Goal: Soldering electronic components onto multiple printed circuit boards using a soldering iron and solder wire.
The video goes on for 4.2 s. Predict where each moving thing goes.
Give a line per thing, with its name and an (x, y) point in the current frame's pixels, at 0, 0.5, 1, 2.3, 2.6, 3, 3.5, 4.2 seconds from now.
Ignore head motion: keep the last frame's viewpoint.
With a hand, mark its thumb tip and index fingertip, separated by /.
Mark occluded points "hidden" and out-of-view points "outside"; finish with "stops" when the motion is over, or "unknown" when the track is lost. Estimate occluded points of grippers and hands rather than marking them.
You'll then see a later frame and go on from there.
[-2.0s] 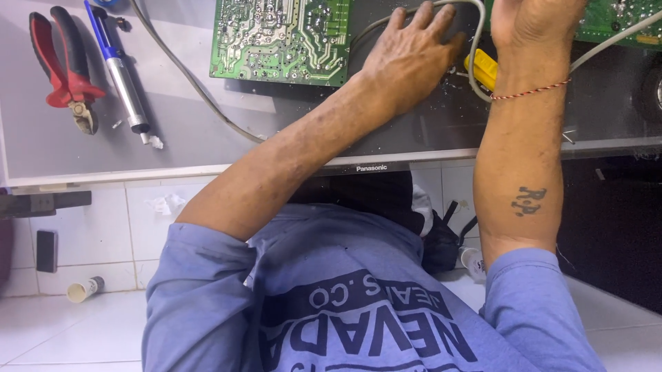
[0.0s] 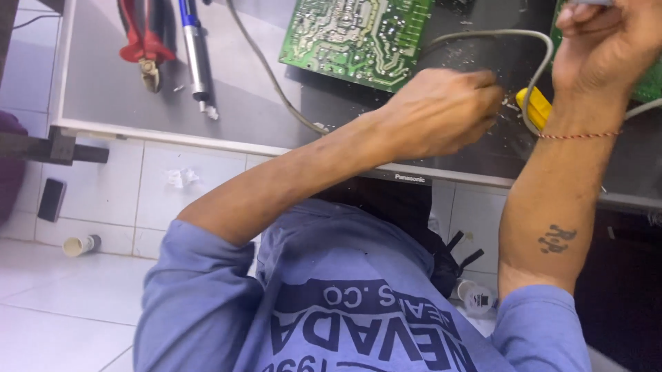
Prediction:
grey soldering iron: (594, 3) (523, 15) (504, 29) (514, 24) (514, 25) (508, 27) (498, 32) (493, 30)
right hand: outside/(593, 11) outside/(536, 1) (513, 7)/(521, 18) (533, 4)/(533, 8) (530, 6)/(532, 9) (522, 7)/(528, 11) (500, 8)/(510, 22) (495, 6)/(505, 21)

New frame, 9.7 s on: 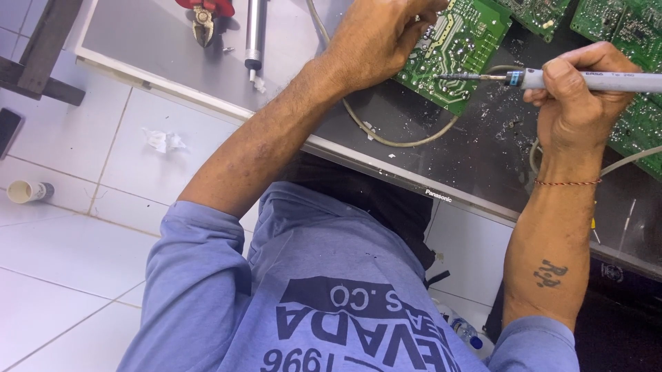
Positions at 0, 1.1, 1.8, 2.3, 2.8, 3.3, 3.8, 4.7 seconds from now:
grey soldering iron: (542, 80) (541, 80) (540, 78) (543, 77) (541, 79) (539, 79) (541, 78) (555, 80)
right hand: (550, 59)/(554, 72) (546, 62)/(552, 72) (547, 57)/(553, 72) (550, 59)/(556, 71) (547, 60)/(555, 70) (545, 61)/(552, 72) (548, 58)/(554, 70) (570, 59)/(570, 72)

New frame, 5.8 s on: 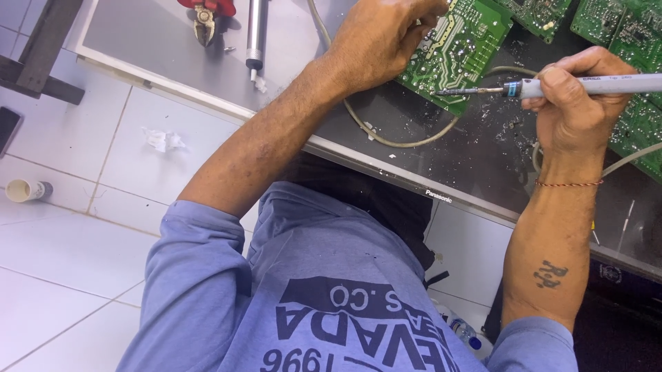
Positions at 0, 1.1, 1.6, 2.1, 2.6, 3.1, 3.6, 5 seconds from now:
grey soldering iron: (539, 89) (538, 90) (541, 90) (542, 102) (547, 116) (549, 132) (534, 160) (583, 115)
left hand: (427, 28)/(439, 12) (419, 38)/(437, 24) (418, 41)/(441, 21) stops
right hand: (546, 67)/(548, 75) (545, 69)/(551, 76) (547, 71)/(552, 75) (544, 83)/(553, 89) (542, 99)/(551, 105) (532, 107)/(543, 119) (512, 135)/(524, 139) (578, 92)/(577, 110)

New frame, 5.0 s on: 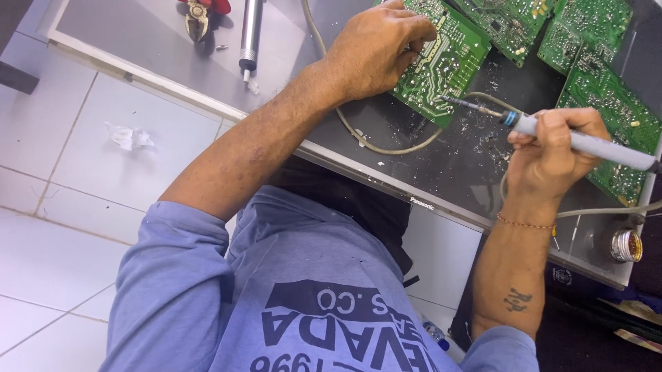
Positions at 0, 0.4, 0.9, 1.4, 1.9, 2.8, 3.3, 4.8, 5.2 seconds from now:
grey soldering iron: (553, 132) (546, 110) (529, 110) (528, 110) (528, 111) (528, 112) stops
right hand: (550, 111)/(549, 127) (541, 92)/(547, 111) (530, 91)/(531, 106) (527, 91)/(529, 106) (529, 93)/(530, 107) (526, 94)/(528, 109) (525, 102)/(532, 111) stops

